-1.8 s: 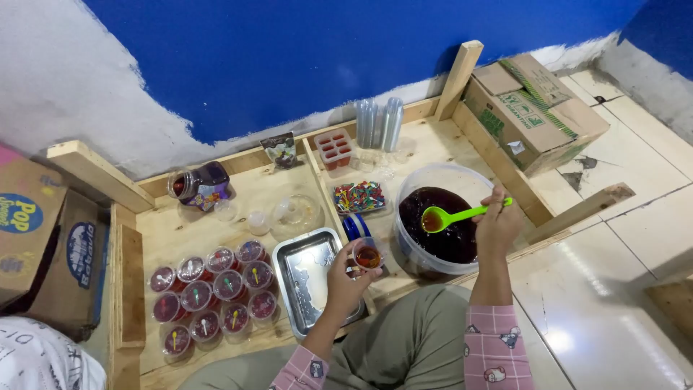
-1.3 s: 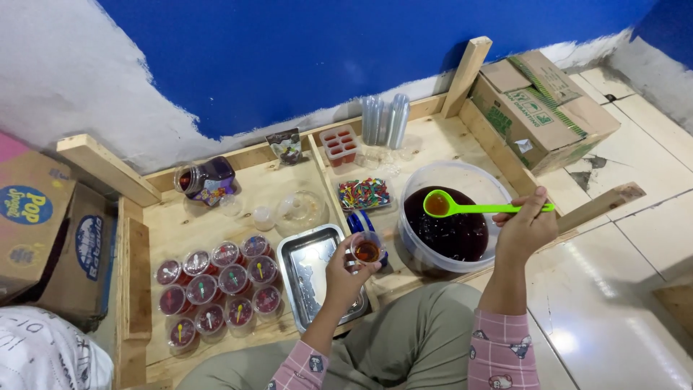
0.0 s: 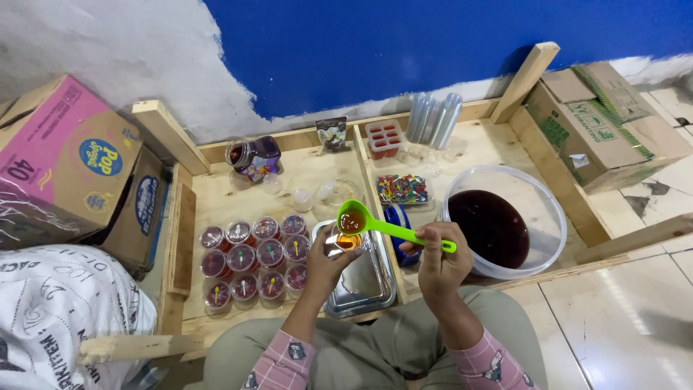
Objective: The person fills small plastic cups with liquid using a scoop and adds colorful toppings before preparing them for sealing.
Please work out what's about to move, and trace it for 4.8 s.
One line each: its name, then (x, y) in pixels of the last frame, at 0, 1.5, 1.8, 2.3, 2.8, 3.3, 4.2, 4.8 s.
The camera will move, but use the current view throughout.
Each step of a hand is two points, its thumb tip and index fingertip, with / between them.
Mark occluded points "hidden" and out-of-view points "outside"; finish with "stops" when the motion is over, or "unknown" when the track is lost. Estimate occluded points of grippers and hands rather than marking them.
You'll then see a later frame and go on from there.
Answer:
green plastic scoop: (383, 226) (369, 230) (387, 223) (436, 203) (504, 201) (487, 217) (478, 227) (474, 226)
small clear plastic cup: (348, 239) (344, 234) (344, 232) (364, 239) (412, 254) (427, 258) stops
left hand: (362, 253)/(338, 224) (362, 248)/(334, 219) (362, 248)/(336, 219) (379, 257)/(357, 226) (426, 273)/(407, 240) (438, 277)/(421, 243) stops
right hand: (436, 225)/(419, 238) (386, 281)/(391, 268) (429, 228)/(412, 237) (512, 193)/(489, 203) (531, 186)/(526, 197) (478, 218)/(481, 212) (471, 231)/(473, 220) (477, 208)/(473, 221)

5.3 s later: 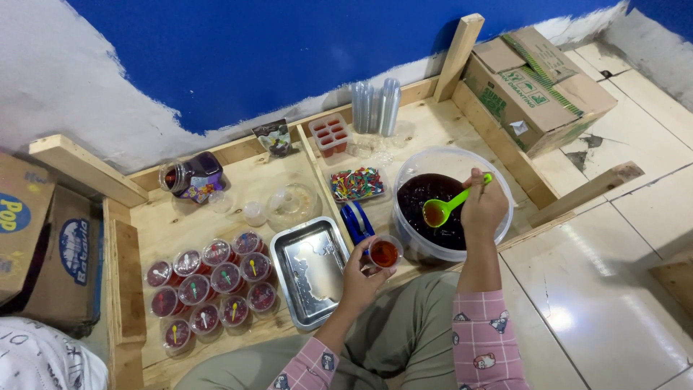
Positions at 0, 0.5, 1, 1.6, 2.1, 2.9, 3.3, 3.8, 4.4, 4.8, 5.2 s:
green plastic scoop: (452, 203) (474, 201) (435, 208) (366, 230) (346, 238) (337, 241) (333, 241) (328, 244) (330, 241) (348, 215) (333, 242)
small clear plastic cup: (382, 252) (381, 252) (362, 248) (318, 252) (311, 254) (309, 248) (310, 247) (308, 248) (307, 247) (301, 245) (307, 250)
left hand: (397, 270)/(375, 239) (396, 271)/(375, 238) (379, 268)/(354, 236) (333, 270)/(303, 239) (328, 272)/(296, 240) (324, 267)/(292, 238) (323, 267)/(292, 238) (318, 270)/(294, 238) (323, 267)/(291, 237) (315, 260)/(281, 235) (321, 264)/(290, 238)
right hand: (481, 167)/(466, 188) (548, 177)/(518, 189) (524, 185)/(488, 202) (435, 207)/(411, 224) (406, 229)/(386, 243) (385, 260)/(369, 261) (376, 277)/(368, 269) (364, 308)/(367, 287) (381, 283)/(365, 270) (399, 206)/(382, 214) (346, 229)/(345, 228)

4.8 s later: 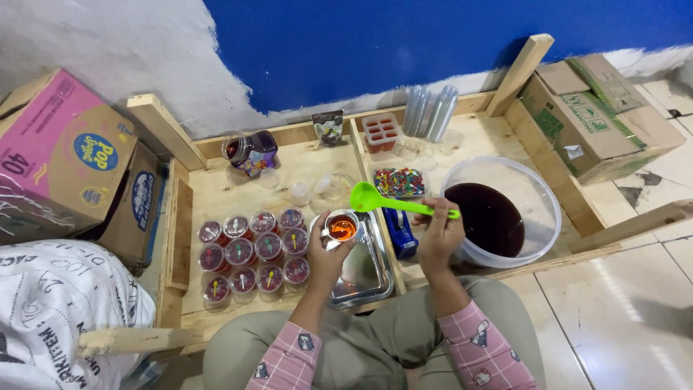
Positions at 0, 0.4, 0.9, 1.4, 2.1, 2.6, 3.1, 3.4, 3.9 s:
green plastic scoop: (394, 204) (370, 231) (360, 237) (353, 242) (343, 239) stops
small clear plastic cup: (341, 227) (345, 235) (344, 243) (347, 256) (348, 264) (348, 269) (346, 271) (342, 267) (342, 267)
left hand: (356, 241)/(327, 213) (360, 247)/(334, 219) (356, 254)/(333, 231) (360, 268)/(339, 246) (353, 281)/(338, 253) (346, 281)/(338, 256) (338, 260)/(333, 244) (331, 218)/(324, 201) (331, 201)/(310, 179)
right hand: (447, 200)/(429, 206) (386, 219)/(385, 219) (376, 247)/(375, 242) (370, 249)/(369, 248) (357, 259)/(354, 254) (354, 263)/(353, 258) (350, 250)/(353, 245) (343, 217)/(344, 212) (324, 182)/(317, 178)

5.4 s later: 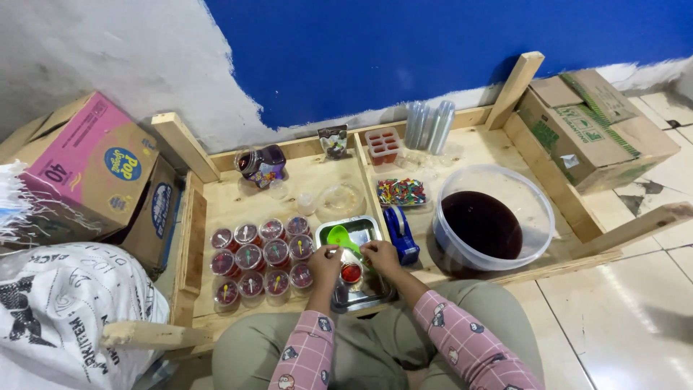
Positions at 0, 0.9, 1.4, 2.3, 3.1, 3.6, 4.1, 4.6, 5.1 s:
small clear plastic cup: (351, 274) (351, 274) (351, 274) (353, 275) (351, 274) (349, 265) (349, 259) (353, 260) (355, 261)
clear plastic cup lid: (349, 255) (353, 272) (352, 271) (352, 273) (351, 273) (349, 263) (349, 258) (353, 259) (355, 260)
left hand: (342, 251)/(337, 247) (343, 267)/(337, 269) (343, 266)/(336, 269) (332, 267)/(335, 269) (340, 272)/(344, 267) (333, 253)/(334, 257) (338, 240)/(336, 255) (348, 241)/(345, 258) (350, 240)/(348, 258)
right hand: (363, 251)/(362, 250) (359, 266)/(359, 258) (358, 266)/(358, 259) (360, 265)/(362, 265) (360, 272)/(359, 271) (353, 258)/(356, 259) (350, 248)/(355, 252) (350, 243)/(356, 259) (353, 240)/(354, 256)

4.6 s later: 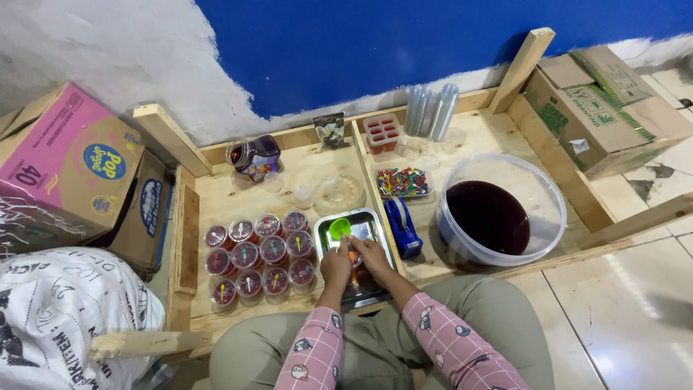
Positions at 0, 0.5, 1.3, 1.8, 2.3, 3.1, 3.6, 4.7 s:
right hand: (348, 239)/(355, 255) (351, 236)/(352, 251) (354, 231)/(357, 248) (349, 233)/(352, 248) (346, 236)/(351, 258) (345, 238)/(349, 258) (338, 238)/(349, 255) (335, 233)/(352, 253)

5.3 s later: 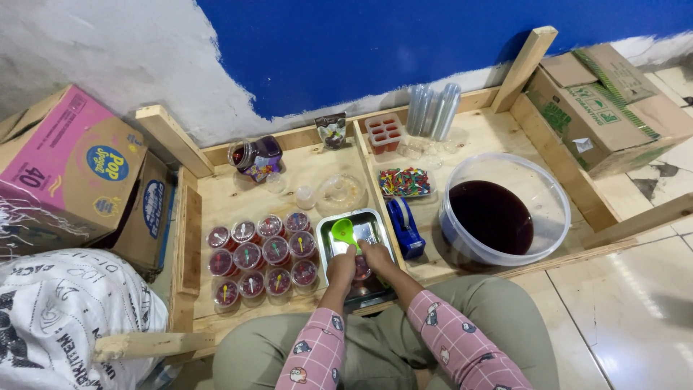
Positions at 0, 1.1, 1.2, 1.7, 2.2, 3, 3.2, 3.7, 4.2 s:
small clear plastic cup: (361, 269) (347, 255) (347, 256) (349, 257) (344, 255) (343, 253) stops
clear plastic cup lid: (361, 266) (346, 252) (346, 252) (349, 254) (344, 251) (342, 249) (343, 242) stops
left hand: (360, 248)/(355, 263) (332, 231)/(341, 250) (333, 231)/(341, 249) (344, 230)/(344, 253) (335, 231)/(340, 251) (330, 227)/(339, 248) stops
right hand: (354, 242)/(362, 257) (351, 234)/(350, 252) (350, 235)/(351, 256) (348, 239)/(351, 256) (343, 239)/(345, 254) (341, 248)/(344, 257) (349, 236)/(351, 250) (345, 240)/(347, 248) (341, 245)/(346, 253)

